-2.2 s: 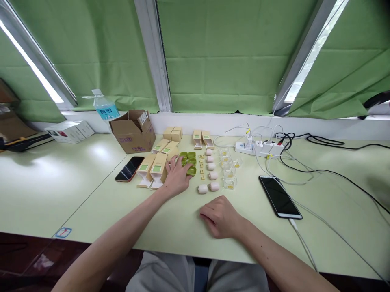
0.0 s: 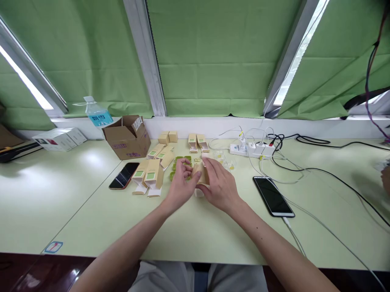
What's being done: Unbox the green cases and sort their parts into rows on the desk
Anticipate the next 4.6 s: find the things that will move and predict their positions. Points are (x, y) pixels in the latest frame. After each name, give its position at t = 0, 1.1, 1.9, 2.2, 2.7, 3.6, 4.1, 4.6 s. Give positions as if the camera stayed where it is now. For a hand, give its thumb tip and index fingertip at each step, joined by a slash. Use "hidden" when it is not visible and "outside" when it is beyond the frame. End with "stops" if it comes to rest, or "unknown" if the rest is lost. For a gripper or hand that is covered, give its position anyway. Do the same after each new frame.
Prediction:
tan carton with green label: (204, 174) (203, 178) (200, 178) (196, 180) (206, 174) (215, 167) (213, 164) (212, 164)
green square case lid: hidden hidden hidden hidden (186, 171) (184, 193) stops
left hand: (199, 170)/(190, 163) (191, 180)/(197, 181) (198, 180)/(199, 168) (197, 181)/(200, 179) (181, 164)/(178, 169) (188, 183)/(195, 177) unknown
right hand: (198, 181)/(202, 161) (206, 183)/(205, 167) (208, 182)/(203, 167) (204, 184)/(196, 172) (210, 178)/(212, 162) (222, 165)/(219, 163) (226, 164)/(218, 161) (225, 166)/(214, 159)

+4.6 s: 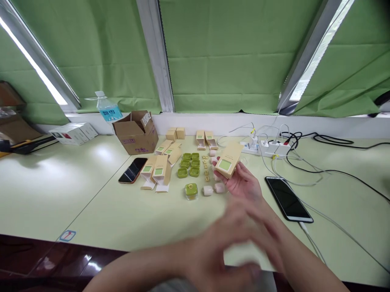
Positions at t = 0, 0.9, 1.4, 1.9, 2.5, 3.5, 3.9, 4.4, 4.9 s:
tan carton with green label: (229, 161) (224, 166) (221, 167) (215, 170) (222, 165) (219, 166) (217, 168) (217, 172) (211, 171)
left hand: (271, 286)/(282, 278) (215, 181)/(216, 161) (219, 181)/(215, 163) (217, 188)/(212, 167) (217, 180)/(213, 169) (221, 183)/(213, 169) (222, 184)/(212, 171) (218, 178)/(213, 177) (209, 173)/(201, 178)
right hand: (237, 164)/(226, 156) (228, 173)/(217, 162) (224, 175)/(218, 164) (220, 176)/(219, 169) (229, 168)/(222, 164) (227, 168)/(218, 166) (224, 171)/(216, 169) (221, 171)/(219, 168) (217, 176)/(212, 173)

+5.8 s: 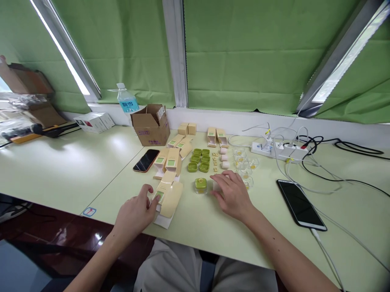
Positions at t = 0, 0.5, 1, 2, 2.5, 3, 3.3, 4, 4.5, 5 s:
tan carton with green label: (168, 197) (179, 194) stops
green square case lid: (201, 183) (200, 184) (216, 171) (197, 161) (201, 163) (201, 165) (201, 170) (204, 171) (205, 171) (203, 165)
clear plastic case base: (201, 190) (200, 190) (218, 178) (262, 175) (259, 172) stops
pale pink cylinder: hidden hidden hidden (201, 165) (203, 168) (203, 169) (205, 174) (208, 174) (213, 170) (231, 193)
left hand: (157, 196)/(153, 195) (176, 179)/(177, 175) (215, 170)/(222, 168) (197, 154)/(200, 156) (199, 158)/(202, 159) (200, 161)/(202, 165) (205, 165)/(205, 173) (206, 174)/(214, 165) (209, 178)/(215, 164) (204, 172)/(208, 157)
right hand: (214, 189)/(210, 178) (204, 190)/(200, 179) (216, 180)/(219, 164) (265, 182)/(262, 168) (271, 178)/(260, 169) (219, 170)/(211, 161) (209, 179)/(199, 172) (210, 177)/(207, 166) (215, 175)/(212, 164) (236, 194)/(231, 189)

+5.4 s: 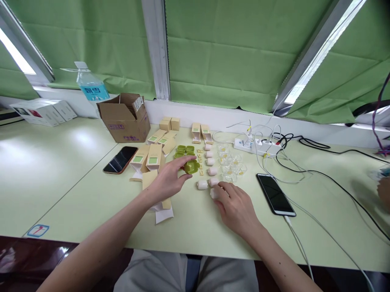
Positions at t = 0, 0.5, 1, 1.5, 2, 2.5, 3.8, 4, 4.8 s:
green square case lid: (191, 167) (193, 170) (189, 171) (182, 162) (179, 166) (179, 175) stops
small yellow clip: hidden hidden hidden (202, 160) (195, 171) stops
tan carton with green label: (165, 124) (165, 124) (165, 124) (165, 124) (165, 124) (165, 124) hidden hidden (213, 170)
left hand: (190, 174)/(196, 158) (194, 177)/(201, 162) (192, 177)/(200, 164) (182, 167)/(190, 156) (177, 172)/(185, 160) (173, 178)/(180, 170) unknown
right hand: (220, 196)/(213, 188) (205, 170)/(196, 172) (198, 166)/(192, 170) (206, 157)/(204, 160) (200, 170)/(197, 173) (224, 168)/(221, 170) (212, 180)/(209, 180) (212, 180)/(209, 178) (208, 184)/(222, 157)

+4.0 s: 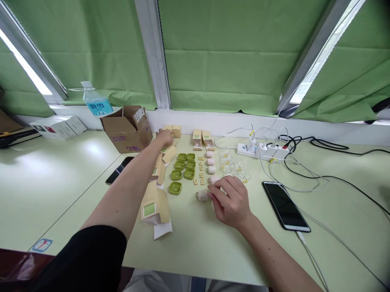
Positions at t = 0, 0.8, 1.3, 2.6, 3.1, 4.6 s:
tan carton with green label: hidden (209, 184) (205, 189) (209, 188) (208, 189) (226, 177)
right hand: (211, 192)/(207, 191) (205, 197)/(220, 168) (210, 197)/(214, 172) (211, 197)/(210, 176) (211, 197)/(209, 175) (220, 182)/(228, 165)

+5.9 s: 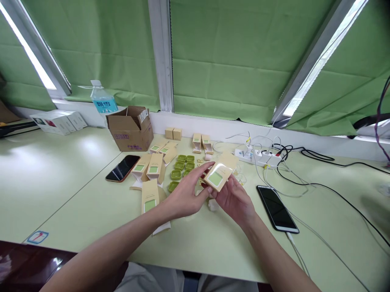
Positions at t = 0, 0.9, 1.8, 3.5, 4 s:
tan carton with green label: (221, 172) (219, 173) (222, 171) (196, 145) (183, 140)
left hand: (211, 188)/(215, 163) (207, 189)/(212, 165) (206, 195)/(211, 170) (188, 147)/(188, 153) (185, 137)/(181, 138)
right hand: (227, 179)/(216, 166) (221, 183)/(216, 172) (222, 181)/(216, 169) (223, 175)/(224, 169) (225, 175)/(223, 171)

